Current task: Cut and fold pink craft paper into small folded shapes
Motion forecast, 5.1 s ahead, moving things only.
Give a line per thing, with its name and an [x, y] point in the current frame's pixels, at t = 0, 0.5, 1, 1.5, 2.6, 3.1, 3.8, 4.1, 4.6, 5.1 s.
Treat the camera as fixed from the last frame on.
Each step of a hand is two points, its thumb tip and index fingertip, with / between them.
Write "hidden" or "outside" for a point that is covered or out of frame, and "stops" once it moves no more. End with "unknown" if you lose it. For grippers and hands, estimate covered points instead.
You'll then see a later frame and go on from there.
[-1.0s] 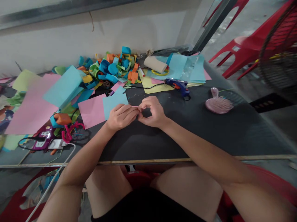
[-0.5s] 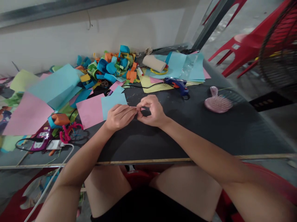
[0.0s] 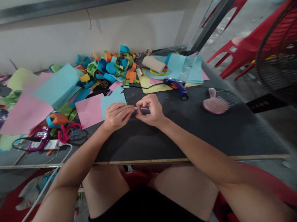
pink square origami paper: [136, 109] [136, 108] [131, 101] [126, 101] [125, 103] [125, 103] [125, 104] [125, 103] [128, 102] [134, 101]
left hand: [131, 111]/[135, 110] [130, 108]/[133, 108] [118, 98]/[119, 99] [119, 98]/[120, 100] [117, 97]/[119, 98] [118, 98]/[121, 98] [121, 99]/[121, 98] [120, 98]/[121, 98] [121, 97]/[121, 92] [133, 118]/[131, 96]
right hand: [139, 109]/[143, 108] [141, 109]/[145, 106] [146, 104]/[151, 100] [142, 108]/[141, 106] [140, 110]/[136, 107] [140, 110]/[136, 107] [140, 109]/[135, 105] [138, 108]/[136, 103] [137, 100]/[137, 104] [142, 97]/[144, 101]

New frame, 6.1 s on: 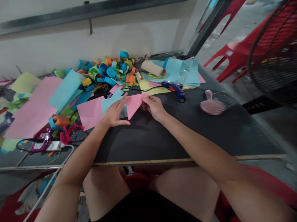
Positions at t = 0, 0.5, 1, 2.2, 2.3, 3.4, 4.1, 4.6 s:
pink square origami paper: [134, 104] [135, 117] [133, 115] [127, 108] [127, 108] [135, 109] [135, 107] [132, 105]
left hand: [131, 127]/[131, 98] [134, 123]/[134, 104] [127, 111]/[129, 108] [117, 98]/[116, 99] [116, 97]/[116, 100] [119, 102]/[124, 103] [129, 108]/[128, 106] [126, 103]/[124, 105]
right hand: [141, 97]/[144, 102] [136, 103]/[140, 106] [137, 103]/[136, 106] [135, 105]/[136, 96] [135, 105]/[136, 95] [137, 103]/[140, 93] [146, 94]/[145, 88] [139, 106]/[138, 103]

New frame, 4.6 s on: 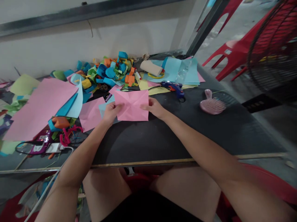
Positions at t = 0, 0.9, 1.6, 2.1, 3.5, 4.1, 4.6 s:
pink square origami paper: [132, 105] [134, 114] [134, 111] [136, 107] [134, 108] [138, 112] [135, 114]
left hand: [125, 103]/[124, 105] [120, 103]/[123, 110] [131, 109]/[131, 109] [137, 119]/[142, 112] [132, 110]/[134, 108] [135, 113]/[137, 113] [134, 111]/[136, 112]
right hand: [139, 107]/[138, 104] [146, 107]/[143, 110] [135, 108]/[133, 103] [138, 105]/[133, 104] [136, 107]/[132, 107] [140, 115]/[142, 106] [141, 112]/[147, 106]

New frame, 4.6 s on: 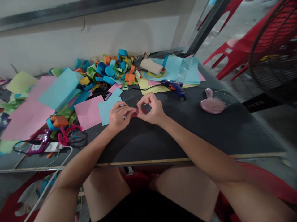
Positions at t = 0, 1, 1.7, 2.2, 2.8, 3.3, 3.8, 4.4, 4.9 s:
pink square origami paper: [135, 113] [130, 103] [132, 106] [126, 102] [129, 103] [125, 105] [125, 106] [129, 111] [131, 111]
left hand: [134, 110]/[136, 111] [134, 112]/[127, 93] [133, 116]/[130, 98] [117, 97]/[123, 97] [129, 111]/[112, 87] [112, 94]/[110, 97] unknown
right hand: [141, 111]/[147, 105] [134, 105]/[139, 111] [136, 106]/[140, 111] [135, 106]/[138, 109] [138, 102]/[138, 103] [137, 104]/[143, 107] [143, 109]/[134, 109] [138, 120]/[136, 121] [136, 114]/[136, 112]

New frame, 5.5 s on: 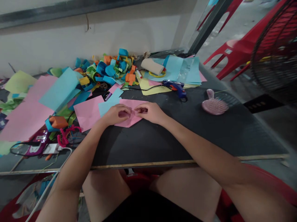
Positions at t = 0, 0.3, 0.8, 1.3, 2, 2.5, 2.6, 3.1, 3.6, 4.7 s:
left hand: [127, 117]/[131, 116] [128, 117]/[130, 117] [128, 117]/[129, 118] [133, 117]/[131, 116] [135, 125]/[131, 116] [134, 126]/[132, 116] [134, 126]/[132, 116] [135, 128]/[132, 116] stops

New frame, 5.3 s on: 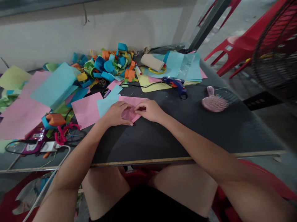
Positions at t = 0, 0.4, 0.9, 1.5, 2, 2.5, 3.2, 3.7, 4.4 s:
pink square origami paper: [131, 108] [131, 108] [130, 108] [134, 106] [134, 107] [138, 103] stops
left hand: [134, 126]/[133, 108] [133, 125]/[132, 103] [132, 125]/[131, 114] [132, 124]/[132, 112] [132, 123]/[132, 112] [129, 118]/[136, 108] [133, 116]/[133, 105] stops
right hand: [136, 111]/[134, 112] [137, 111]/[134, 112] [136, 111]/[134, 111] [148, 109]/[161, 92] [139, 128]/[133, 116] [140, 124]/[141, 115] [135, 115]/[146, 92] [143, 110]/[166, 87] [140, 112]/[167, 89]

